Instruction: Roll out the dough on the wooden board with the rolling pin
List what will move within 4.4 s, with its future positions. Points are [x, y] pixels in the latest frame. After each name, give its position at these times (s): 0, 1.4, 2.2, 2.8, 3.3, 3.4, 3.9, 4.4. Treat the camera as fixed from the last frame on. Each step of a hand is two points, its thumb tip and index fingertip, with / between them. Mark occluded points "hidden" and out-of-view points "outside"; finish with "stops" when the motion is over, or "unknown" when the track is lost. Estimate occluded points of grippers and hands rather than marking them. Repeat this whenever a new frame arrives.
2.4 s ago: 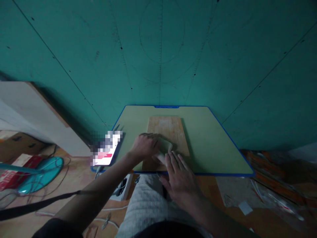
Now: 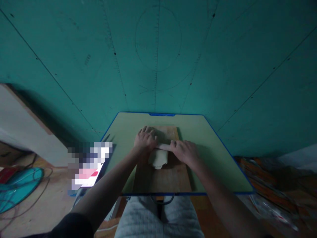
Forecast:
wooden rolling pin: [165, 147] [161, 148] [162, 152] [160, 157] [160, 154] [161, 151] [162, 150] [161, 158]
left hand: [155, 136]/[155, 132] [152, 139]/[152, 131] [155, 142]/[161, 138] [152, 147]/[155, 135] [152, 143]/[154, 134] [154, 140]/[155, 131] [155, 138]/[154, 129] [150, 151]/[149, 140]
right hand: [172, 145]/[174, 146] [169, 143]/[172, 135] [168, 154]/[167, 148] [166, 160]/[168, 150] [168, 152]/[167, 143] [168, 146]/[168, 138] [168, 144]/[170, 136] [168, 158]/[167, 146]

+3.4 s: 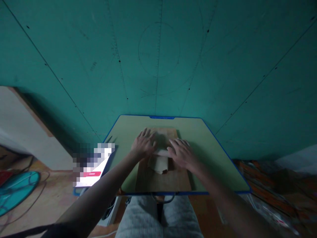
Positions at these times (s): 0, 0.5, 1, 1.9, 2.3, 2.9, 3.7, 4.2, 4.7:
wooden rolling pin: [162, 153] [162, 152] [161, 159] [162, 150] [160, 160] [159, 165] [157, 173] [156, 172] [155, 154]
left hand: [155, 141]/[156, 133] [155, 139]/[154, 131] [151, 152]/[150, 141] [154, 140]/[153, 133] [151, 160]/[150, 147] [161, 153]/[161, 145] [159, 170]/[155, 157] [161, 168]/[157, 156] [160, 140]/[158, 141]
right hand: [168, 147]/[168, 140] [168, 146]/[170, 138] [168, 159]/[168, 147] [168, 145]/[169, 137] [166, 166]/[168, 152] [167, 175]/[166, 159] [170, 165]/[170, 153] [169, 162]/[168, 153] [167, 139]/[165, 136]

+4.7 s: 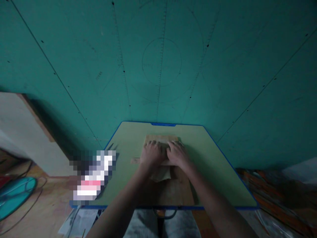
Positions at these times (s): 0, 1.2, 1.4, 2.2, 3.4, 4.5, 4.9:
wooden rolling pin: [156, 162] [158, 155] [158, 154] [159, 155] [158, 156] [156, 159] [156, 160]
left hand: [161, 148]/[160, 149] [171, 143]/[169, 145] [170, 141]/[168, 142] [173, 142]/[169, 145] [167, 151]/[164, 149] [167, 157]/[163, 153] [167, 160]/[165, 157]
right hand: [168, 147]/[166, 144] [176, 153]/[176, 157] [175, 151]/[175, 154] [177, 153]/[176, 152] [177, 153]/[176, 153] [174, 161]/[174, 151] [173, 160]/[170, 155]

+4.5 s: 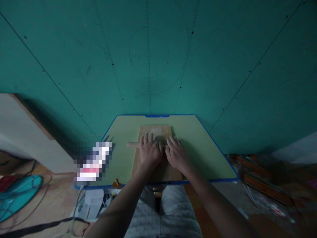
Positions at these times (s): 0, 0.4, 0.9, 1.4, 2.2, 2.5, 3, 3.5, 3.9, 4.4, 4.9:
wooden rolling pin: [151, 147] [150, 147] [161, 145] [155, 150] [150, 147] [148, 153] [151, 154] [148, 150] [150, 150] [160, 150] [151, 153]
pale dough: hidden hidden [166, 156] [163, 157] [157, 159] [156, 158] [154, 155] [154, 157] [156, 159] [151, 154] [157, 157]
right hand: [167, 147]/[167, 140] [166, 146]/[164, 143] [172, 146]/[170, 147] [171, 156]/[162, 146] [165, 143]/[164, 138] [165, 154]/[162, 143] [160, 148]/[159, 140] [139, 129]/[143, 126] [140, 132]/[143, 127] [157, 138]/[156, 132] [147, 138]/[145, 133]

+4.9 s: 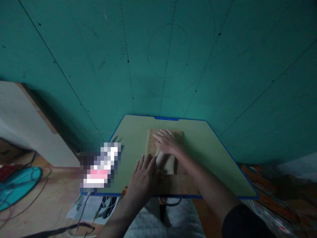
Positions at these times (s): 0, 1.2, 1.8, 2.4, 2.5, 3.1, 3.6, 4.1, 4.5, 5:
wooden rolling pin: [160, 159] [168, 155] [169, 165] [167, 152] [167, 151] [166, 148] [167, 157] [162, 167] [172, 154] [204, 156]
pale dough: [166, 163] [164, 164] [164, 160] [162, 162] [162, 163] [162, 163] [163, 163] [164, 159] [160, 161] [164, 162]
left hand: [156, 170]/[156, 158] [161, 140]/[156, 139] [156, 153]/[156, 151] [162, 136]/[158, 139] [162, 135]/[158, 138] [162, 132]/[159, 134] [160, 142]/[159, 134] [150, 156]/[151, 146] [144, 153]/[144, 144] [157, 160]/[152, 160]
right hand: [156, 141]/[153, 135] [178, 149]/[179, 153] [175, 168]/[178, 166] [177, 147]/[176, 143] [177, 145]/[176, 142] [179, 143]/[177, 139] [176, 157]/[178, 147] [167, 186]/[171, 166] [189, 167]/[185, 160] [215, 167]/[212, 161]

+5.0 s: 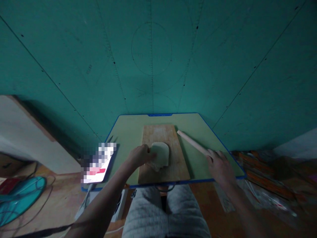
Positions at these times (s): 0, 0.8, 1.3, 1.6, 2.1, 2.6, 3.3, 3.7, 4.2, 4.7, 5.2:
pale dough: [159, 155] [158, 159] [158, 170] [159, 168] [158, 149] [160, 153] [161, 157] [161, 157] [166, 157] stops
left hand: [153, 154]/[149, 155] [149, 163]/[149, 158] [151, 183]/[160, 177] [150, 166]/[155, 164] [159, 150]/[157, 139] [158, 151]/[160, 148] [157, 159]/[158, 154] [162, 165]/[161, 153] [164, 161]/[166, 152] [162, 146]/[163, 147] [169, 159]/[170, 152]
right hand: [208, 154]/[205, 150] [164, 171]/[159, 160] [165, 189]/[160, 177] [166, 168]/[162, 168] [164, 140]/[164, 146] [165, 147]/[159, 146] [164, 152]/[161, 151] [166, 160]/[160, 152] [171, 157]/[163, 151] [170, 155]/[164, 152] [199, 148]/[197, 143]

